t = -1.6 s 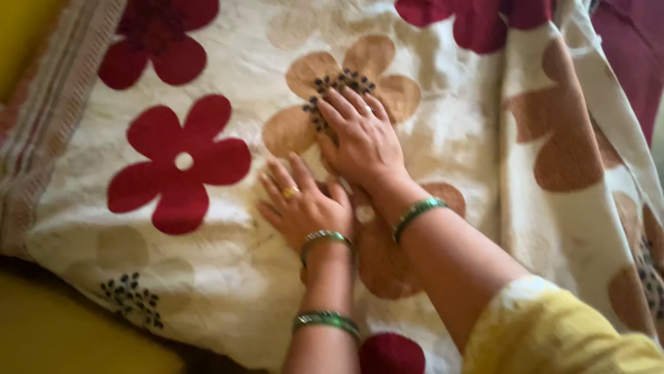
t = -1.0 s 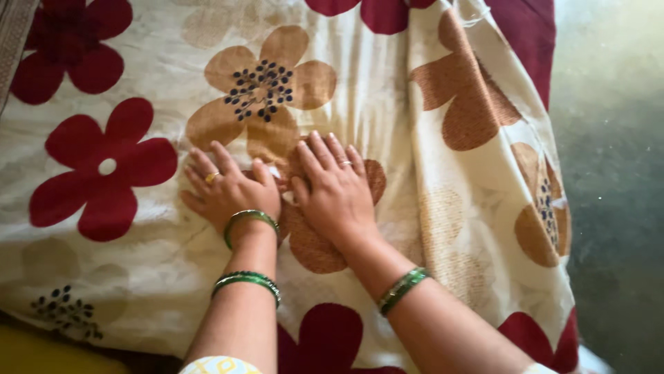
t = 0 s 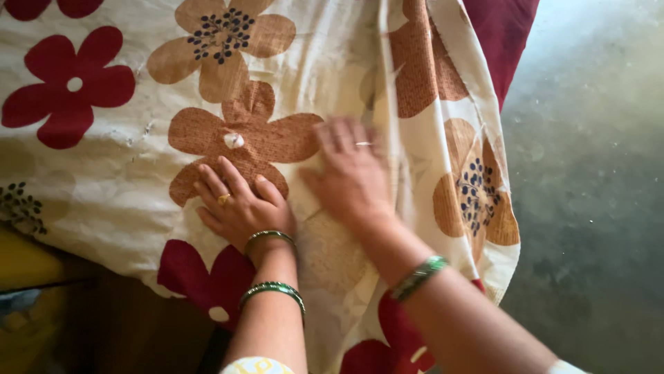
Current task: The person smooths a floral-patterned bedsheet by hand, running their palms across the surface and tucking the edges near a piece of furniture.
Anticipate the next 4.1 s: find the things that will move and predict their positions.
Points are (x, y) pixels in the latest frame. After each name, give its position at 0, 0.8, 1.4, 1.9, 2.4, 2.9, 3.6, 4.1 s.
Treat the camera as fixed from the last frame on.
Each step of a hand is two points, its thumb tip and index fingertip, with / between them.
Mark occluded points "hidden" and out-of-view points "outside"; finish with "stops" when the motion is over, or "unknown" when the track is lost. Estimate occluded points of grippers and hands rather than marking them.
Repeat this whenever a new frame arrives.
cream floral bedsheet: (275, 156) (285, 158) (309, 151) (302, 143) (275, 121) (259, 92) (277, 85) (288, 97)
left hand: (260, 176)/(219, 158) (261, 177)/(220, 159) (261, 175)/(222, 157) (262, 176)/(222, 157) (261, 175)/(220, 157) (377, 73)/(336, 49) (390, 74)/(358, 42) (391, 74)/(357, 42)
right hand: (307, 173)/(322, 127) (490, 174)/(495, 178) (536, 277)/(535, 289) (462, 130)/(505, 99) (386, 73)/(417, 31) (390, 74)/(412, 37) (472, 15)/(511, 3) (529, 60)/(532, 77)

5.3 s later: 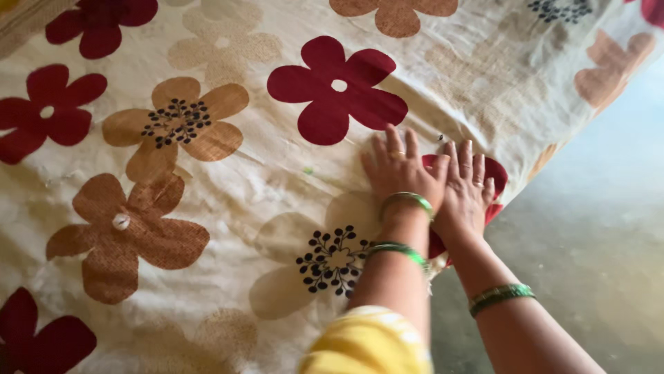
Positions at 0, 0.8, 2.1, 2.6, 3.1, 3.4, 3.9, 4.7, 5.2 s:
cream floral bedsheet: (290, 171) (293, 157) (341, 74) (372, 41) (367, 74) (359, 94) (372, 84) (443, 14) (456, 1)
left hand: (439, 155)/(401, 130) (436, 162)/(404, 128) (481, 63)/(464, 34) (483, 62)/(465, 32) (481, 59)/(463, 29) (479, 60)/(461, 35) (541, 11)/outside (554, 18)/outside (555, 18)/outside
right hand: (427, 172)/(452, 141) (508, 176)/(501, 190) (493, 73)/(504, 49) (498, 70)/(506, 45) (573, 30)/(600, 27) (638, 62)/(614, 76) (627, 82)/(632, 94) outside outside

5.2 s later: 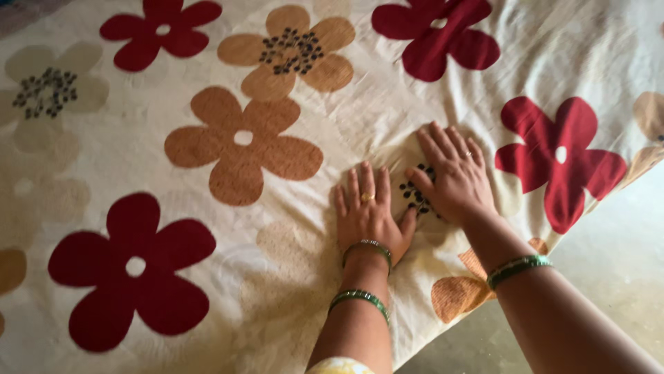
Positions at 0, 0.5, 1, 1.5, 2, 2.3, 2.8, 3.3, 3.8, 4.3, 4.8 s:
cream floral bedsheet: (296, 171) (314, 144) (344, 104) (375, 63) (394, 56) (411, 52) (445, 43) (438, 87) (464, 84) (438, 88) (430, 92)
left hand: (412, 211)/(380, 166) (413, 208)/(381, 163) (413, 209)/(382, 162) (413, 210)/(381, 168) (514, 97)/(490, 61) (512, 84)/(498, 48) (513, 86)/(500, 46) (509, 85)/(498, 48) (607, 61)/(573, 28) (600, 64)/(570, 33) (601, 62)/(571, 31)
right hand: (408, 170)/(422, 127) (564, 183)/(598, 193) (432, 145)/(462, 103) (513, 89)/(544, 64) (519, 89)/(550, 62) (533, 87)/(551, 63) (530, 85)/(553, 61) (625, 53)/(655, 32) (626, 55)/(659, 32) outside outside

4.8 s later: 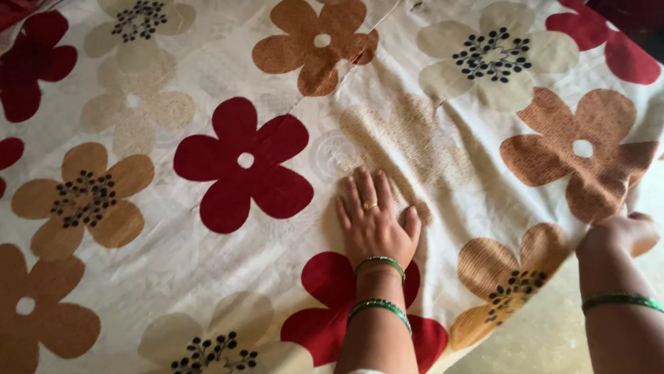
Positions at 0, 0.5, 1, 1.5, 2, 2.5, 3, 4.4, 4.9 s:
cream floral bedsheet: (306, 182) (316, 165) (321, 149) (361, 125) (371, 122) (373, 137) (355, 133) (377, 102) (337, 100)
left hand: (410, 209)/(376, 172) (411, 210)/(377, 172) (410, 208)/(376, 170) (527, 128)/(519, 85) (534, 122)/(520, 79) (537, 125)/(522, 82) (537, 125)/(523, 82) (529, 106)/(517, 68) (433, 47)/(393, 19)
right hand: (631, 193)/(625, 203) (429, 185)/(445, 136) (524, 137)/(561, 108) (538, 132)/(564, 106) (633, 140)/(620, 144) outside outside (592, 65)/(631, 34) (583, 54)/(626, 29)

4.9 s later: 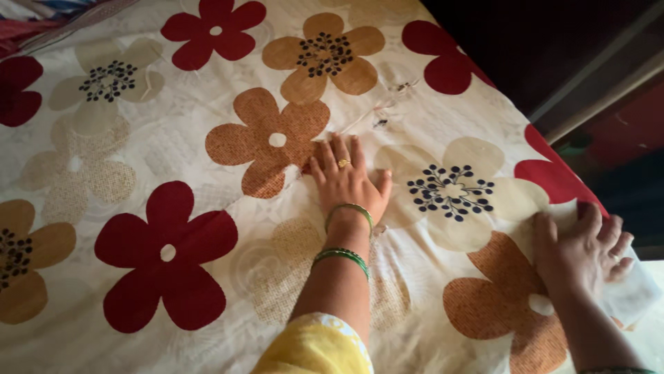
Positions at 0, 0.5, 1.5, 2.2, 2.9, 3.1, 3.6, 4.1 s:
cream floral bedsheet: (280, 203) (272, 179) (260, 114) (251, 90) (235, 76) (231, 78) (227, 72) (244, 89)
left hand: (386, 171)/(351, 134) (382, 166)/(347, 130) (269, 112)/(248, 78) (283, 86)/(241, 76) stops
right hand: (542, 213)/(590, 196) (408, 145)/(432, 116) (431, 123)/(461, 107) (436, 125)/(464, 106) (295, 59)/(287, 29) (330, 3)/outside (339, 3)/outside (388, 29)/(403, 0)

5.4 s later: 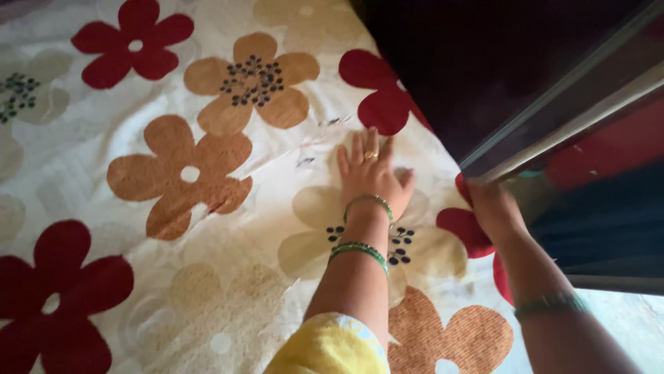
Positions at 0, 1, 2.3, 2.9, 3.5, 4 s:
cream floral bedsheet: (239, 192) (259, 200) (246, 274) (225, 281) (142, 242) (89, 244)
left hand: (410, 173)/(387, 132) (427, 184)/(389, 149) (336, 200)/(312, 173) (236, 242)/(216, 214) (228, 236)/(178, 217) (222, 237)/(185, 210)
right hand: (474, 182)/(466, 189) (519, 285)/(512, 294) (360, 229)/(364, 193) (306, 230)/(309, 192) (256, 245)/(264, 191) (256, 244)/(263, 193)

